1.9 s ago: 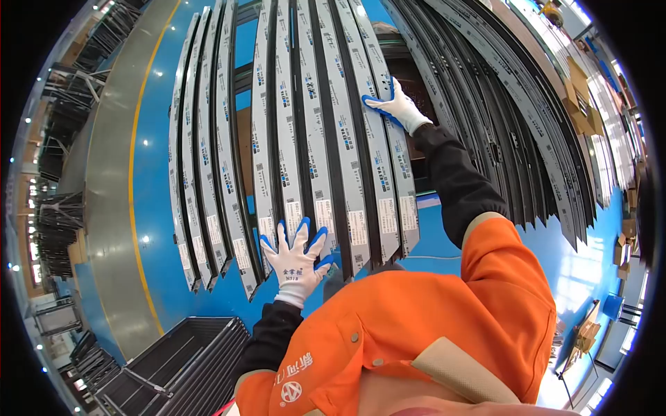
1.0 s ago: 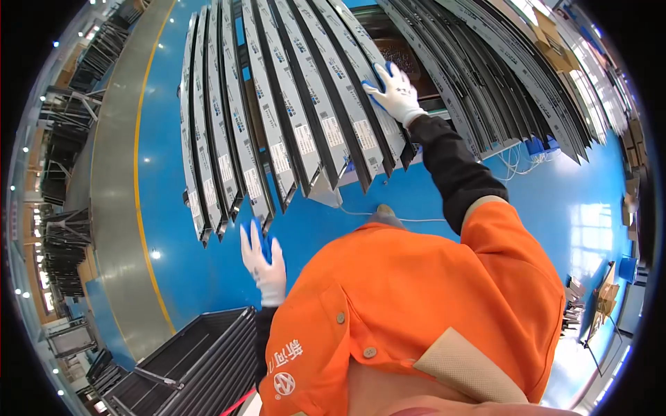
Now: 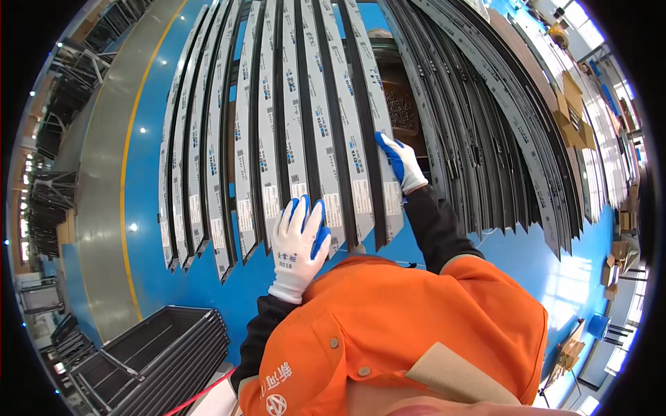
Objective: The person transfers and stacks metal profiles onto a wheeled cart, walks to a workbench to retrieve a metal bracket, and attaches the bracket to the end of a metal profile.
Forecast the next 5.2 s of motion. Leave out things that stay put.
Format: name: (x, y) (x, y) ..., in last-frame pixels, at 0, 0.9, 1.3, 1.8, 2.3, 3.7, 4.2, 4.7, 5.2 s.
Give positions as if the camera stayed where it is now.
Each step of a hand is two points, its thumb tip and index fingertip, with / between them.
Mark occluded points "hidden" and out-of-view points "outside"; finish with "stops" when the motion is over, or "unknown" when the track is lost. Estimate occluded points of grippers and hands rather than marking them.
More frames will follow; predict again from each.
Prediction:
grey metal profile with white film: (318, 102) (318, 102) (318, 102) (318, 102) (318, 102) (317, 141) (235, 196) (239, 223) (295, 147)
grey metal profile with white film: (376, 96) (387, 114) stops
left hand: (327, 234)/(322, 202) (346, 225)/(347, 196) (343, 221)/(342, 193) (247, 282)/(249, 268) (266, 296)/(268, 282) (317, 267)/(331, 259) outside (151, 354)/(147, 327) (177, 66)/(207, 59)
right hand: (378, 137)/(375, 141) (398, 129)/(413, 119) (442, 132)/(456, 108) (359, 201)/(360, 172) (358, 199)/(359, 171) (352, 175)/(340, 164) (236, 189)/(228, 188) (335, 339)/(310, 327) (391, 318)/(413, 262)

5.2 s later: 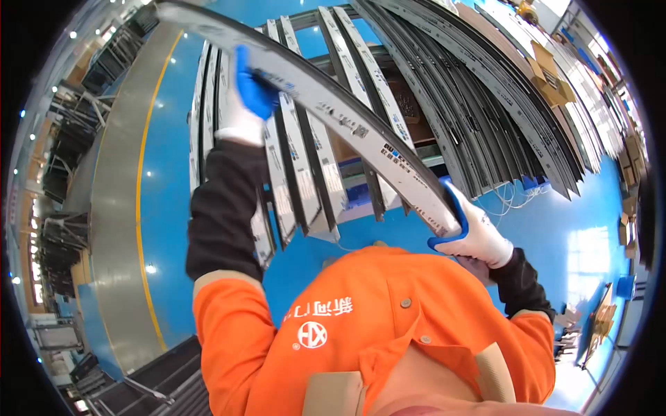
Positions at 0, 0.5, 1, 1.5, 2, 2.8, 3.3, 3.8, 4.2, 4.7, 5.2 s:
grey metal profile with white film: (317, 130) (317, 130) (317, 130) (317, 130) (328, 109) (326, 107) (318, 111) stops
grey metal profile with white film: (333, 109) (339, 111) (343, 119) (343, 119) (349, 112) (344, 111) (341, 112) stops
grey metal profile with white film: (356, 83) (356, 83) (356, 83) (368, 105) (387, 104) (384, 113) (378, 103) (397, 131) (401, 136) (280, 121) (292, 134)
grey metal profile with white film: (379, 80) (379, 80) (379, 80) (379, 80) (412, 103) (407, 103) (407, 103) (407, 103) (407, 103) (407, 103) (380, 112)
left hand: (240, 48)/(262, 47) (310, 103)/(318, 99) (327, 180)/(317, 167) (348, 175)/(325, 157) (353, 159)/(321, 147) (367, 177)/(363, 150) unknown
right hand: (439, 243)/(444, 186) (350, 147)/(376, 137) (371, 159)/(385, 129) (376, 185)/(375, 161) (406, 178)/(405, 150) (383, 201)/(387, 182) (386, 155)/(405, 133) (417, 179)/(416, 174) (423, 208)/(433, 189) (333, 153)/(349, 125) (384, 150)/(401, 135)

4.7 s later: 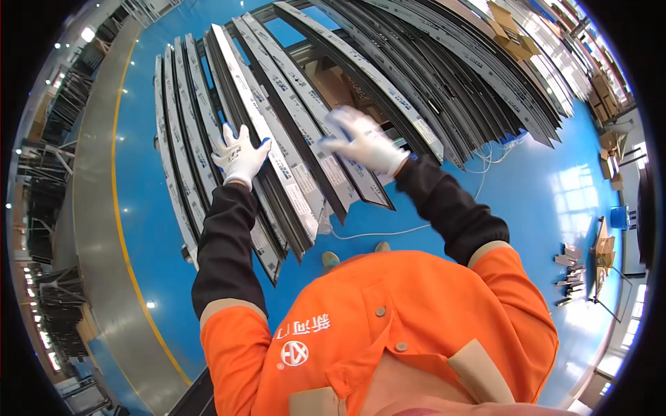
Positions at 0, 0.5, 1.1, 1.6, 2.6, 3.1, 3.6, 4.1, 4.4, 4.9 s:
grey metal profile with white film: (255, 125) (270, 135) (267, 130) (260, 127) (260, 127) (260, 127) (260, 127) (260, 127) (260, 127) (266, 155)
grey metal profile with white film: (379, 83) (358, 95) (345, 97) (351, 111) (348, 100) (338, 73) (347, 90) (352, 96) (349, 104) (346, 97)
left hand: (266, 138)/(244, 125) (273, 152)/(255, 143) (292, 139)/(268, 124) (369, 230)/(349, 226) (396, 208)/(370, 191) (389, 187)/(374, 189) (402, 193)/(379, 185) (391, 202)/(399, 200) (347, 252)/(355, 241) (310, 240)/(293, 242)
right hand: (326, 146)/(333, 115) (368, 133)/(382, 115) (357, 132)/(359, 114) (355, 73)/(350, 77) (334, 87)/(330, 90) (341, 80)/(335, 95) (348, 77)/(338, 96) (353, 112)/(361, 94) (353, 126)/(361, 98) (354, 126)/(362, 98)

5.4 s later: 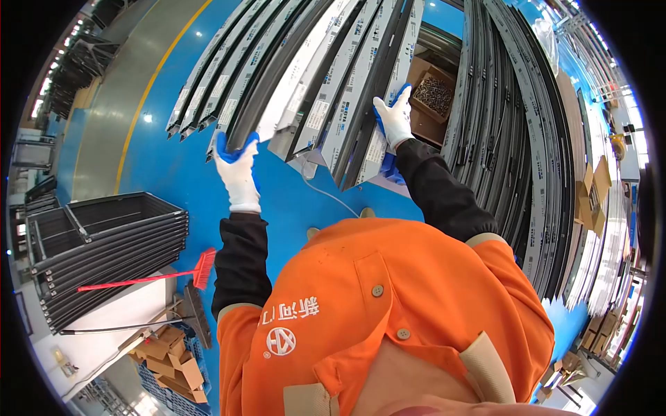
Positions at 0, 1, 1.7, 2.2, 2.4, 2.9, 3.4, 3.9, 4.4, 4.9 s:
grey metal profile with white film: (273, 62) (273, 62) (273, 62) (273, 62) (273, 62) (288, 13) (288, 64) (376, 62) (439, 93) (419, 108)
grey metal profile with white film: (291, 64) (289, 79) (282, 96) (318, 38) stops
grey metal profile with white film: (395, 76) (394, 74) (392, 77) (394, 66) (394, 63) (412, 56) (442, 45) stops
left hand: (254, 140)/(231, 135) (259, 156)/(230, 129) (258, 197)/(231, 167) (257, 168)/(226, 141) (251, 131)/(228, 100) (225, 84)/(222, 53) (230, 262)/(222, 196) (323, 207)/(315, 169) (432, 180)/(410, 164) (332, 202)/(337, 195)
right hand: (378, 101)/(409, 90) (375, 102)/(408, 91) (377, 102)/(409, 89) (381, 104)/(411, 92) (381, 102)/(412, 90) (385, 102)/(411, 90) (288, 36)/(271, 60) (393, 25)/(377, 24) (431, 88)/(452, 72) (420, 99)/(435, 83)

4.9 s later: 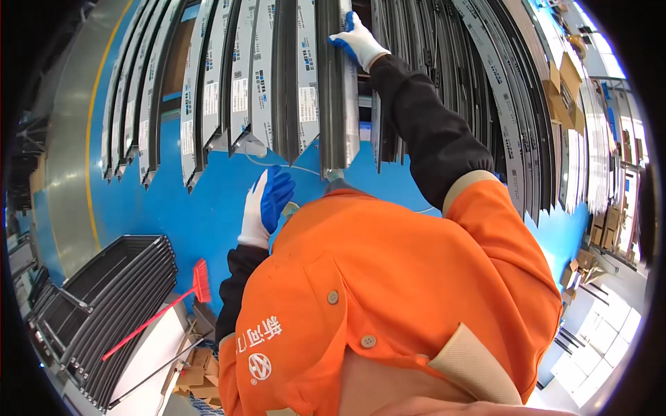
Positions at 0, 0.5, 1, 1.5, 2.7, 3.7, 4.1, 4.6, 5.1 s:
grey metal profile with white film: (337, 47) (336, 46) (339, 24) (342, 23) (353, 8) stops
grey metal profile with white film: (193, 57) (193, 57) (193, 57) (193, 57) (180, 36) (196, 3) stops
grey metal profile with white film: (304, 44) (304, 44) (297, 26) (307, 30) (328, 6) stops
left hand: (272, 178)/(278, 168) (286, 144)/(300, 136) (295, 146)/(317, 148) (282, 150)/(299, 145) (165, 149)/(189, 140) (192, 154)/(209, 154) (170, 164)/(190, 160) (175, 152)/(196, 148) (178, 155)/(197, 151)
right hand: (332, 37)/(345, 16) (325, 38)/(339, 13) (298, 16)/outside (293, 10)/(296, 8) (236, 70)/(239, 46) (238, 62)/(241, 43) stops

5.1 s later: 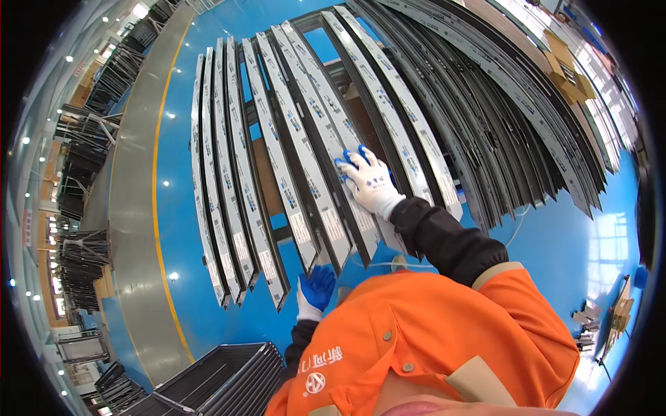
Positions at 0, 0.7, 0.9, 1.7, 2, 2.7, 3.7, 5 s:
grey metal profile with white film: (292, 122) (292, 122) (292, 122) (306, 159) (300, 162) (291, 150) stops
grey metal profile with white film: (335, 109) (335, 109) (335, 109) (335, 109) (335, 109) (347, 131) (352, 127) (331, 152)
grey metal profile with white film: (268, 130) (268, 130) (268, 130) (282, 166) (280, 167) (273, 150) (275, 163) (205, 229)
left hand: (298, 274)/(318, 267) (294, 265)/(306, 259) (295, 265)/(307, 257) (303, 263)/(321, 256) (298, 268)/(315, 258) (298, 269)/(313, 261) (284, 278)/(298, 274) (209, 377)/(196, 345)
right hand: (350, 182)/(342, 165) (364, 166)/(354, 153) (363, 167)/(353, 153) (364, 166)/(354, 154) (365, 168)/(354, 155) (357, 159)/(368, 160) (362, 163)/(379, 134) (188, 251)/(180, 253)

